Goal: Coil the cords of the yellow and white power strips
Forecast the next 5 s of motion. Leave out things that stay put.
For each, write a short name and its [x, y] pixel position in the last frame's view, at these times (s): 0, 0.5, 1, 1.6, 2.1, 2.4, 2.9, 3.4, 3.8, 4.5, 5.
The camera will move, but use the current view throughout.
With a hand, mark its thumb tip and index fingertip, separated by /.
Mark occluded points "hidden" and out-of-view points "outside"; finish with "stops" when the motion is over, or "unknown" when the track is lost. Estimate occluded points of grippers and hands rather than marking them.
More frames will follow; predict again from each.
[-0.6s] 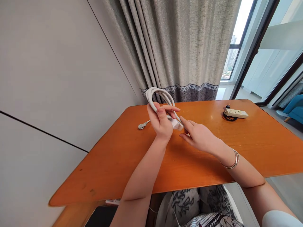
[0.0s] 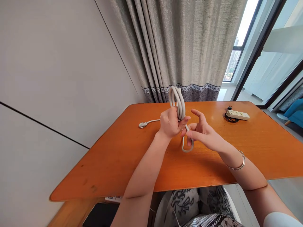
white power strip with blue sockets and grey cord: [180, 112] [182, 110] [172, 132] [182, 151] [185, 146] [186, 148] [188, 139] [175, 123] [173, 120] [187, 107] [181, 143]
left hand: [185, 110]/[175, 114] [192, 114]/[182, 113] [180, 104]/[177, 110] [184, 107]/[188, 122] [194, 113]/[199, 119] [195, 109]/[196, 119] [168, 95]/[169, 110] [131, 94]/[137, 103] [138, 89]/[150, 107] [192, 111]/[192, 113] [197, 125]/[199, 126]
right hand: [184, 134]/[187, 112] [189, 140]/[184, 134] [198, 128]/[191, 124] [204, 108]/[197, 110] [207, 106]/[198, 107] [206, 106]/[196, 105] [202, 107]/[191, 110] [204, 105]/[202, 103] [194, 122]/[189, 117] [191, 130]/[189, 130] [197, 122]/[197, 110]

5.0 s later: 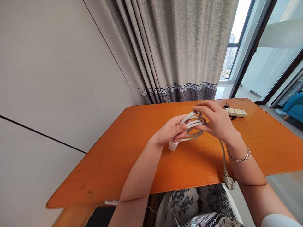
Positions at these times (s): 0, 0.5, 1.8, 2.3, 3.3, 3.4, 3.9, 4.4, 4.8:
white power strip with blue sockets and grey cord: [174, 144] [182, 145] [180, 139] [179, 139] [178, 141] [178, 141] [180, 146] [175, 149] [181, 146]
left hand: [189, 126]/[193, 126] [180, 109]/[181, 117] [182, 106]/[189, 113] [181, 111]/[192, 108] [185, 126]/[191, 113] [185, 126]/[190, 113] [185, 113]/[188, 118] [185, 114]/[187, 124] [183, 106]/[183, 123]
right hand: [190, 122]/[191, 110] [194, 113]/[188, 102] [194, 108]/[190, 104] [198, 105]/[193, 101] [202, 104]/[196, 98] [202, 104]/[196, 98] [193, 111]/[185, 106] [190, 118]/[182, 111] [196, 117]/[184, 109]

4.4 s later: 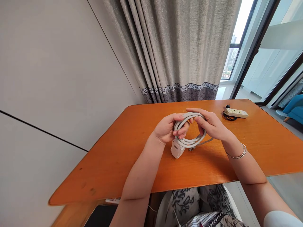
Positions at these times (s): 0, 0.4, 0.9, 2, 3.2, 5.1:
white power strip with blue sockets and grey cord: [178, 148] [184, 145] [180, 137] [182, 144] [183, 142] [197, 111]
left hand: [188, 114]/[190, 123] [186, 106]/[186, 122] [151, 92]/[160, 106] [179, 104]/[193, 116] [193, 109]/[193, 114] [184, 105]/[184, 107]
right hand: [193, 118]/[185, 111] [200, 116]/[187, 108] [187, 125]/[186, 105] [184, 130]/[184, 120] [204, 102]/[194, 112] [190, 120]/[196, 98]

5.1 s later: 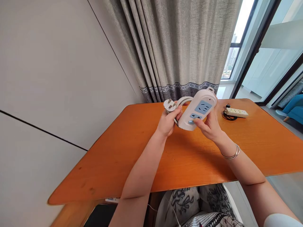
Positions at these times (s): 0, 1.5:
white power strip with blue sockets and grey cord: [197, 110] [211, 118]
left hand: [185, 105]/[184, 106] [201, 116]/[199, 112]
right hand: [191, 120]/[197, 98] [213, 117]/[211, 115]

